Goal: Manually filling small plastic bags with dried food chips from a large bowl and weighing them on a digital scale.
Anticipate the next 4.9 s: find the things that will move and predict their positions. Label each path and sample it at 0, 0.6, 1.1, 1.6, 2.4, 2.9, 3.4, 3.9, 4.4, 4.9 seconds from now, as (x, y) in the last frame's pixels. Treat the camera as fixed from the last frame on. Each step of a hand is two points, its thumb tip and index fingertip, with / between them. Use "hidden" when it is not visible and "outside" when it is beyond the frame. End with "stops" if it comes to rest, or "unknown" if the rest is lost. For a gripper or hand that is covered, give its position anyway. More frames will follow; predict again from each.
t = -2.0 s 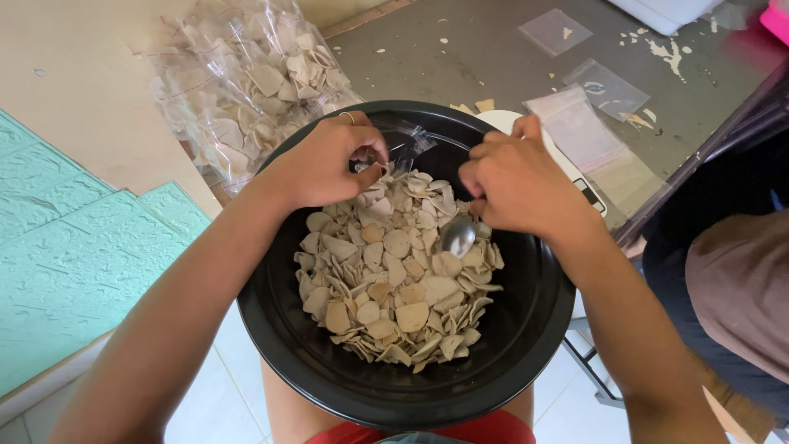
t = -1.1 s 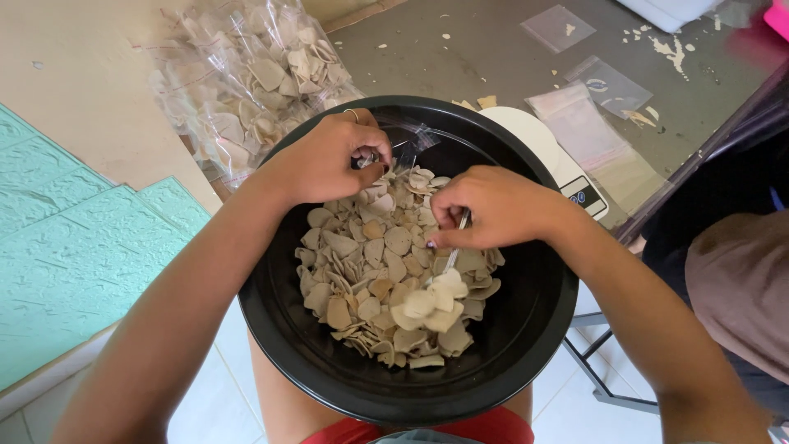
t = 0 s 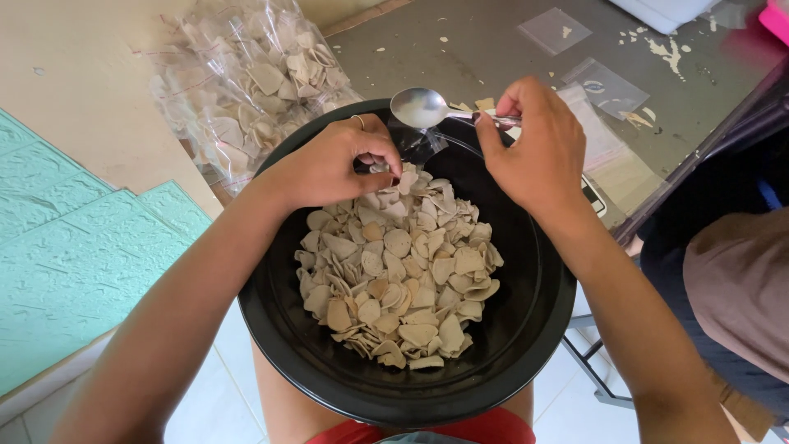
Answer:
metal spoon: (451, 113) (439, 213) (435, 257) (435, 267) (449, 122) (432, 144) (445, 138) (422, 238) (427, 257) (426, 270)
left hand: (394, 183)/(403, 180) (376, 169)/(383, 155) (373, 165)/(380, 161) (385, 173)/(388, 170) (385, 177)/(396, 177) (391, 175)/(394, 168) (381, 167)/(382, 161) stops
right hand: (486, 117)/(502, 116) (454, 205)/(465, 193) (436, 265)/(449, 248) (428, 251)/(456, 237) (470, 114)/(492, 120) (446, 138)/(467, 148) (469, 120)/(500, 138) (438, 227)/(453, 213) (428, 265)/(441, 248) (426, 269)/(445, 245)

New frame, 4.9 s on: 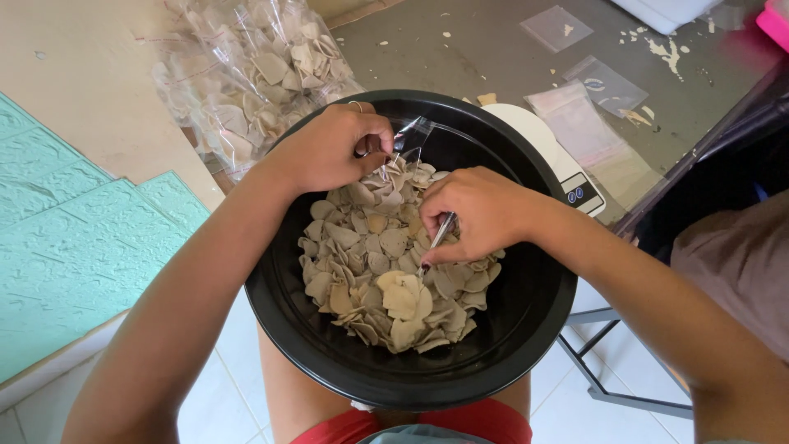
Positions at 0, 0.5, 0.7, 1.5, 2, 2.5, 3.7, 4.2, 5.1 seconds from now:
metal spoon: (427, 261) (456, 157) (462, 131) (430, 171) (423, 197) (432, 243) (417, 241) (405, 221) (413, 268)
small clear plastic bag: (392, 170) (391, 176) (393, 174) (413, 175) (420, 167) (373, 103) (392, 106) (391, 103) (398, 116)
left hand: (382, 159)/(382, 153) (385, 161)/(390, 159) (389, 163)/(394, 163) (415, 166)/(426, 153) (422, 201)/(420, 116) (393, 152)/(379, 88) (403, 160)/(400, 104) (401, 146)/(398, 101) (396, 156)/(398, 103)
right hand: (427, 261)/(445, 238) (471, 123)/(503, 150) (486, 109)/(513, 135) (430, 178)/(444, 161) (425, 146)/(431, 144) (435, 222)/(444, 214) (434, 228)/(447, 220) (436, 210)/(435, 210) (427, 255)/(433, 264)

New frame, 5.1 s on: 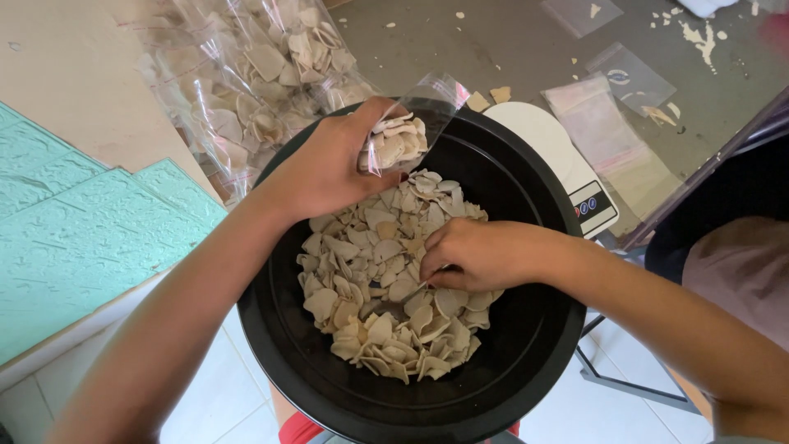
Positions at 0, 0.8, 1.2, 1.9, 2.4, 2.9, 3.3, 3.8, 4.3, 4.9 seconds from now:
metal spoon: (413, 291) (422, 294) (436, 245) (426, 120) (466, 88) (407, 218) (408, 198) (417, 247) (413, 279) (411, 275)
small clear plastic bag: (401, 134) (393, 133) (390, 150) (379, 157) (383, 149) (377, 135) (379, 139) (382, 142) (385, 144) (379, 142)
left hand: (398, 179)/(401, 119) (389, 181)/(398, 118) (391, 201)/(398, 130) (388, 210)/(398, 127) (383, 194)/(401, 139) (378, 169)/(383, 119) (382, 167)/(392, 127) (387, 172)/(394, 139) stops
right hand: (428, 279)/(434, 287) (441, 268)/(455, 274) (463, 213)/(474, 222) (469, 128)/(475, 121) (498, 116)/(493, 126) (429, 212)/(449, 203) (443, 192)/(440, 186) (439, 229)/(442, 231) (437, 261)/(440, 262) (418, 251)/(425, 246)

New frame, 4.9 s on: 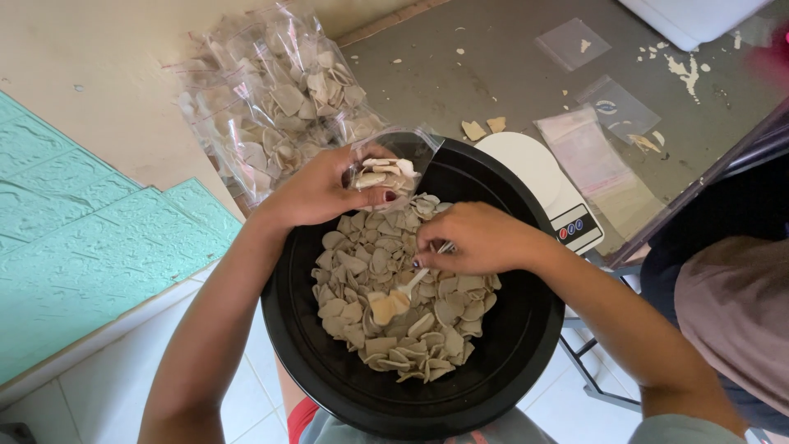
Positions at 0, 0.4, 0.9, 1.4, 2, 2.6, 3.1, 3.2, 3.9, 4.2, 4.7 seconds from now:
metal spoon: (413, 284) (440, 223) (420, 177) (470, 115) (498, 98) (527, 90) (621, 74) (668, 68) (545, 122) (544, 123) (549, 118)
small clear plastic bag: (387, 173) (393, 196) (395, 203) (388, 166) (420, 145) (440, 139) (526, 120) (570, 108) (526, 168) stops
left hand: (389, 198)/(395, 169) (393, 217)/(401, 192) (402, 235)/(410, 168) (382, 192)/(393, 158) (408, 170)/(414, 124) (438, 176)/(431, 118) (405, 244)/(420, 166) (386, 258)/(400, 197) (366, 276)/(376, 232) stops
right hand: (419, 263)/(426, 259) (448, 171)/(474, 190) (438, 177)/(457, 168) (465, 155)/(469, 161) (470, 147)/(464, 153) (492, 138)/(482, 135) (569, 120)/(556, 121) (610, 110)/(599, 112) (539, 141)/(551, 162) (542, 141)/(532, 150) (548, 138)/(538, 151)

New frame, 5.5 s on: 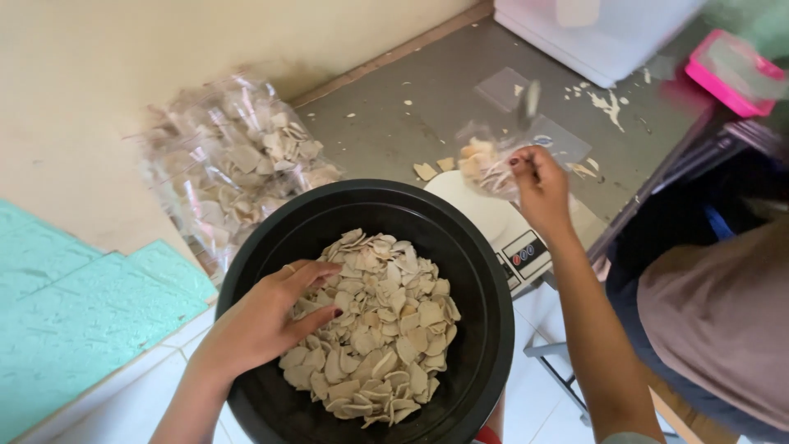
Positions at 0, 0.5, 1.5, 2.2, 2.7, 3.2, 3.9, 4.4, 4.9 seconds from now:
metal spoon: (524, 127) (422, 165) (447, 202) (478, 197) (593, 201) (572, 213) (616, 210) (577, 171) (415, 192)
small clear plastic bag: (486, 164) (384, 230) (241, 151) (248, 144) hidden hidden hidden hidden hidden
small clear plastic bag: hidden hidden hidden hidden (562, 227) (565, 226) (584, 215) (531, 211) (391, 224)
left hand: (336, 313)/(343, 269) (392, 304)/(367, 220) (271, 167)/(228, 147) (268, 165)/(224, 137) (328, 300)/(333, 264) (325, 299)/(331, 262) (326, 297)/(329, 259) (346, 287)/(353, 225) (372, 230)/(364, 233)
right hand: (518, 163)/(509, 165) (433, 208)/(423, 214) (454, 233)/(457, 218) (479, 226)/(474, 217) (582, 228)/(583, 214) (570, 225)/(573, 221) (606, 230)/(600, 227) (548, 210)/(538, 210) (436, 191)/(416, 233)

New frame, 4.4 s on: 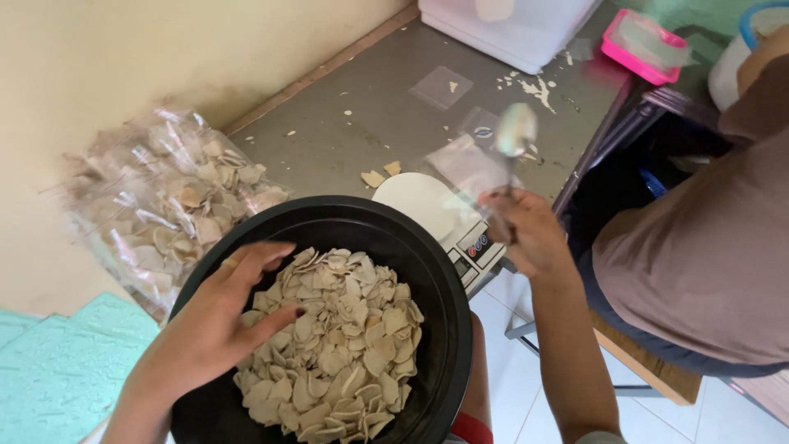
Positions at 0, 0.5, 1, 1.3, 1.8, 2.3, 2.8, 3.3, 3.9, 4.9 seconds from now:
metal spoon: (510, 160) (355, 206) (370, 195) (372, 195) (372, 198) (360, 214) (344, 239) (358, 211) (333, 261) (348, 220)
small clear plastic bag: (475, 205) (335, 243) (324, 261) (326, 269) (326, 270) (324, 277) (335, 280) (336, 283) (337, 291) (331, 262)
left hand: (297, 315)/(295, 250) (314, 252)/(307, 256) (307, 263)/(292, 221) (304, 260)/(293, 221) (297, 255)/(300, 225) (302, 254)/(284, 215) (327, 292)/(331, 253) (321, 289)/(329, 246) (341, 311)/(341, 254) (310, 282)/(317, 241)
right hand: (490, 201)/(481, 202) (375, 201)/(364, 246) (359, 246)/(357, 237) (357, 239)/(357, 234) (359, 240)/(358, 236) (361, 247)/(360, 242) (351, 264)/(347, 258) (359, 255)/(374, 246) (345, 295)/(342, 265) (351, 268)/(352, 233)

